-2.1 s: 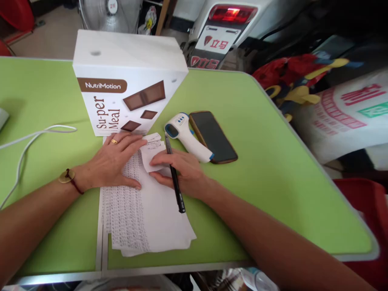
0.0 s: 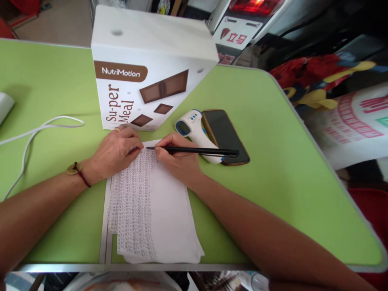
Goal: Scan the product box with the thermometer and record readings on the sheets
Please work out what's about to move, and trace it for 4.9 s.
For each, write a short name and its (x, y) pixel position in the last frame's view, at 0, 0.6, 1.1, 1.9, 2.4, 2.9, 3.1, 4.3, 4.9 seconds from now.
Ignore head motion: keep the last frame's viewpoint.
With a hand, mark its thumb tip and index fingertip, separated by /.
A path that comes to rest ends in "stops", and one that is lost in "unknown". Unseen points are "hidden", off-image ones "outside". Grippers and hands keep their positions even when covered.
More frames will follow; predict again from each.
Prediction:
black pen: (194, 150) (195, 150) (196, 149) (196, 149) (196, 150) (196, 150) (207, 154) (183, 158) (210, 165)
left hand: (139, 147)/(142, 150) (139, 147)/(141, 151) (141, 146)/(142, 151) (141, 147)/(141, 151) (141, 147)/(142, 151) (141, 147)/(141, 151) (140, 147)/(141, 150) (135, 140)/(134, 143) (134, 141)/(134, 142)
right hand: (158, 148)/(158, 152) (159, 148)/(159, 152) (160, 148)/(160, 152) (160, 148)/(161, 151) (161, 148)/(162, 152) (162, 147)/(162, 152) (166, 143)/(166, 147) (186, 148)/(172, 133) (191, 150)/(202, 128)

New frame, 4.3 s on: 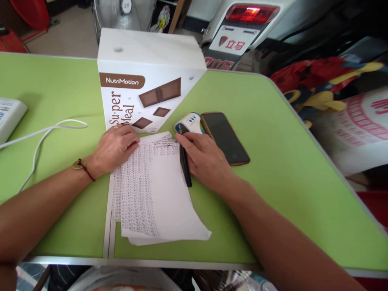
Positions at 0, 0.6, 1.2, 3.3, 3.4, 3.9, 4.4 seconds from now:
black pen: (184, 158) (209, 164) (175, 157) stops
white NutriMotion product box: (148, 85) (148, 85) (148, 85) (148, 96) stops
white and blue infrared thermometer: (192, 126) (192, 126) (192, 126) hidden (165, 155) stops
left hand: (137, 142)/(137, 144) (137, 142)/(137, 144) (134, 122)/(102, 85) (132, 123)/(118, 109) (132, 124)/(118, 109) (133, 124)/(121, 110) (134, 124)/(122, 110)
right hand: (187, 149)/(173, 135) (191, 150)/(199, 128) (184, 152)/(171, 137) unknown

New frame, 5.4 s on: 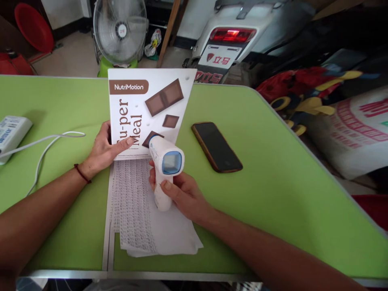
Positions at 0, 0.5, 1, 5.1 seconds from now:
black pen: hidden (175, 167) (175, 167) (205, 174)
white NutriMotion product box: (149, 112) (136, 105) (144, 104) (146, 105)
white and blue infrared thermometer: (166, 167) (191, 136) (190, 144) (186, 144)
left hand: (135, 139)/(122, 123) (127, 134)/(111, 116) (130, 139)/(113, 114) unknown
right hand: (162, 181)/(153, 177) (183, 149)/(192, 136) (188, 153)/(198, 143) (188, 179)/(192, 151)

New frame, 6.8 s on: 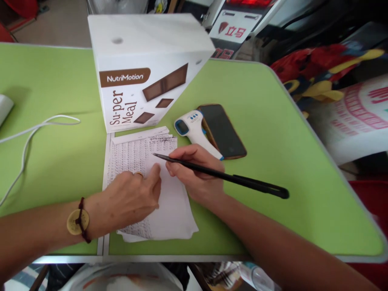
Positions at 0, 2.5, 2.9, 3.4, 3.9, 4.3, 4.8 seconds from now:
black pen: (218, 174) (202, 188) (197, 177) (195, 173) stops
left hand: (153, 198)/(152, 184) (171, 197)/(179, 183) (129, 143)/(134, 140) (137, 149)/(140, 140) (136, 149)/(139, 140) (138, 153)/(139, 140) (137, 153)/(139, 143)
right hand: (169, 161)/(170, 158) (160, 160)/(153, 160) (161, 163)/(157, 161) (161, 161)/(157, 162) (158, 163)/(155, 163) (159, 161)/(156, 162) (161, 161)/(158, 163)

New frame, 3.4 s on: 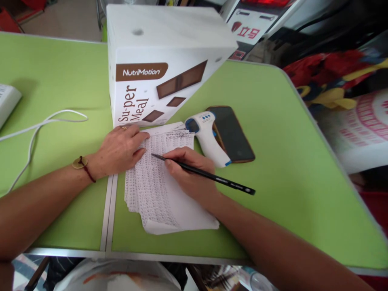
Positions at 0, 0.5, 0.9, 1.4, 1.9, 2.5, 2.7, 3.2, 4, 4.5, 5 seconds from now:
black pen: (203, 174) (199, 175) (198, 172) (201, 172) (202, 171) (201, 171) (200, 173) (199, 174) (201, 174) (203, 173) (198, 181)

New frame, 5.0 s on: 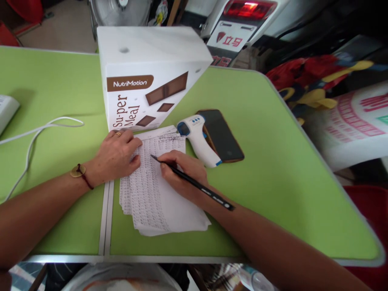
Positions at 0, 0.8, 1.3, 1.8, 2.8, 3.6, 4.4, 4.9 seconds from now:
black pen: (192, 182) (173, 174) (173, 174) hidden hidden hidden hidden hidden
white NutriMotion product box: (150, 81) (150, 81) (147, 77) (167, 111) (170, 114) (168, 116) (170, 115) (169, 112)
white and blue infrared thermometer: (198, 139) (194, 130) (203, 122) (225, 167) (219, 154) (209, 150) (215, 150) (209, 150)
left hand: (136, 153)/(137, 147) (133, 123)/(100, 81) (129, 120)/(108, 95) (141, 140)/(122, 118) (144, 146)/(130, 118) (142, 143)/(131, 120) (142, 143)/(131, 119) (140, 140)/(128, 116)
right hand: (164, 164)/(158, 165) (188, 143)/(185, 128) (194, 136)/(210, 118) (194, 191)/(177, 166) (190, 179)/(174, 158) (192, 173)/(173, 165) (199, 173)/(179, 170) (195, 178)/(179, 170)

